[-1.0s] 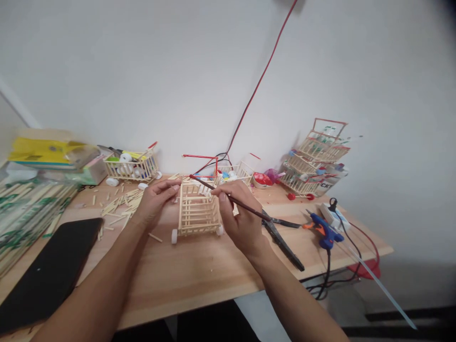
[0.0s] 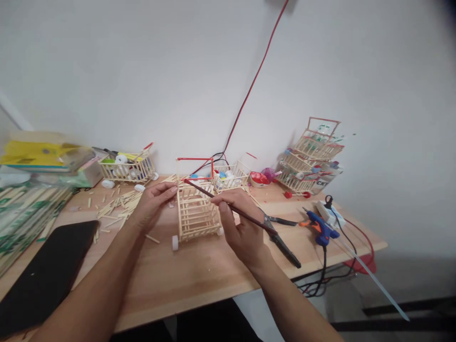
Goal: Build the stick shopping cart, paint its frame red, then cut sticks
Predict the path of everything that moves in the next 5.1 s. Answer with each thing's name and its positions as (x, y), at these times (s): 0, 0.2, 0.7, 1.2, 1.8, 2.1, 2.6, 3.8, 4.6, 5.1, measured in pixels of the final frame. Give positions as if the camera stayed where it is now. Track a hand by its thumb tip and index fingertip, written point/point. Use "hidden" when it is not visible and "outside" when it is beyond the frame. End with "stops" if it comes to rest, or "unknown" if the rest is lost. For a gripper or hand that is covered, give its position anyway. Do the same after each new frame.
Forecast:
long dark-handled paintbrush: (227, 204) (231, 202) (225, 202) (222, 203) (225, 185) (223, 191) (226, 186) (229, 181) (232, 187) (296, 162)
right hand: (225, 204)/(214, 205) (226, 201)/(216, 201) (219, 199)/(208, 200) (218, 203)/(207, 202) (218, 182)/(207, 182) (216, 188)/(205, 189) (218, 183)/(208, 184) (219, 177)/(210, 176) (225, 187)/(215, 186) (292, 161)/(285, 163)

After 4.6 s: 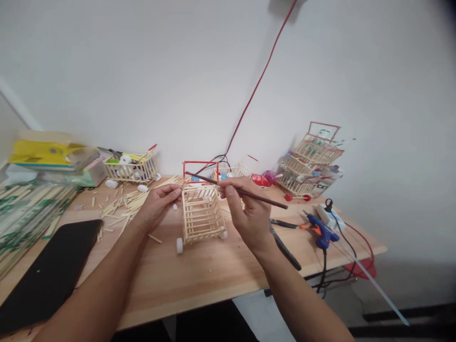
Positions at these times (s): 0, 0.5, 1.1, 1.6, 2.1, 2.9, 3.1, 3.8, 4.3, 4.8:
long dark-handled paintbrush: (237, 189) (297, 166) (274, 174) (288, 178) (303, 178) (238, 179) stops
right hand: (230, 189)/(220, 187) (294, 164)/(287, 167) (273, 174)/(270, 177) (285, 178)/(280, 179) (308, 174)/(298, 175) (236, 179)/(226, 175) (233, 182)/(223, 177) (233, 184)/(224, 179) (237, 183)/(227, 179) (237, 179)/(227, 178)

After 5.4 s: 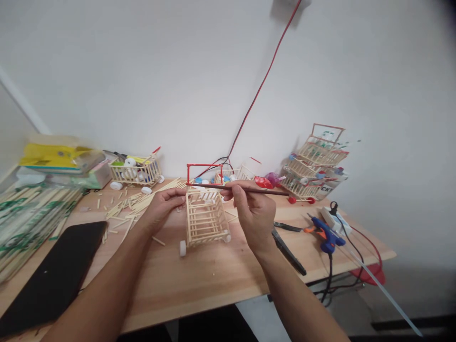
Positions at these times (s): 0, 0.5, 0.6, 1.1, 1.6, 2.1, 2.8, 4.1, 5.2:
long dark-handled paintbrush: (239, 189) (239, 193) (240, 193) (242, 199) (244, 200) (248, 194) (256, 205) (235, 208) (240, 211)
left hand: (188, 199)/(188, 195) (188, 199)/(189, 194) (188, 198)/(189, 194) (188, 199)/(189, 194) (188, 199)/(189, 195) (187, 198)/(190, 193) (178, 186)/(180, 187) (186, 203)/(187, 199) (185, 203)/(188, 200)
right hand: (237, 186)/(228, 187) (236, 190)/(225, 192) (237, 190)/(225, 191) (235, 197)/(225, 196) (237, 199)/(227, 196) (242, 190)/(233, 189) (247, 200)/(238, 202) (226, 206)/(220, 205) (230, 210)/(223, 206)

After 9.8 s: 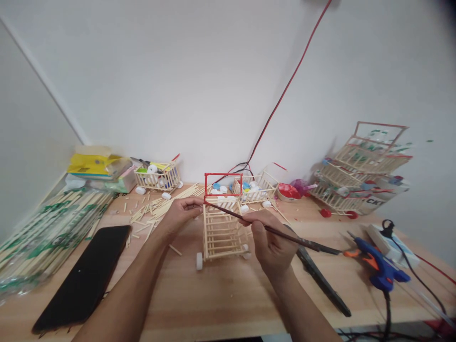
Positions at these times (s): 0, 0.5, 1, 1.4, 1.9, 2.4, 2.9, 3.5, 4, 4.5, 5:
long dark-handled paintbrush: (261, 226) (259, 223) (278, 211) (271, 217) (277, 218) (268, 218) (286, 224) (281, 235) (279, 231) (262, 233) (250, 225)
right hand: (254, 222)/(245, 221) (252, 220)/(243, 219) (271, 207)/(261, 206) (262, 212)/(252, 210) (271, 215)/(261, 212) (261, 216)/(252, 213) (275, 220)/(266, 215) (272, 230)/(261, 223) (269, 228)/(259, 222) (254, 229)/(244, 224) (244, 224)/(235, 219)

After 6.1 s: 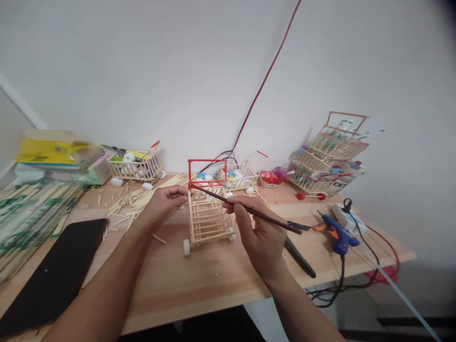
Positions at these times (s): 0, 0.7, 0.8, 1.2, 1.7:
long dark-handled paintbrush: (246, 208) (246, 209) (246, 209) (280, 217) (283, 209)
right hand: (237, 208)/(230, 201) (240, 207)/(235, 201) (240, 207)/(234, 202) (269, 213)/(263, 208) (274, 205)/(268, 200)

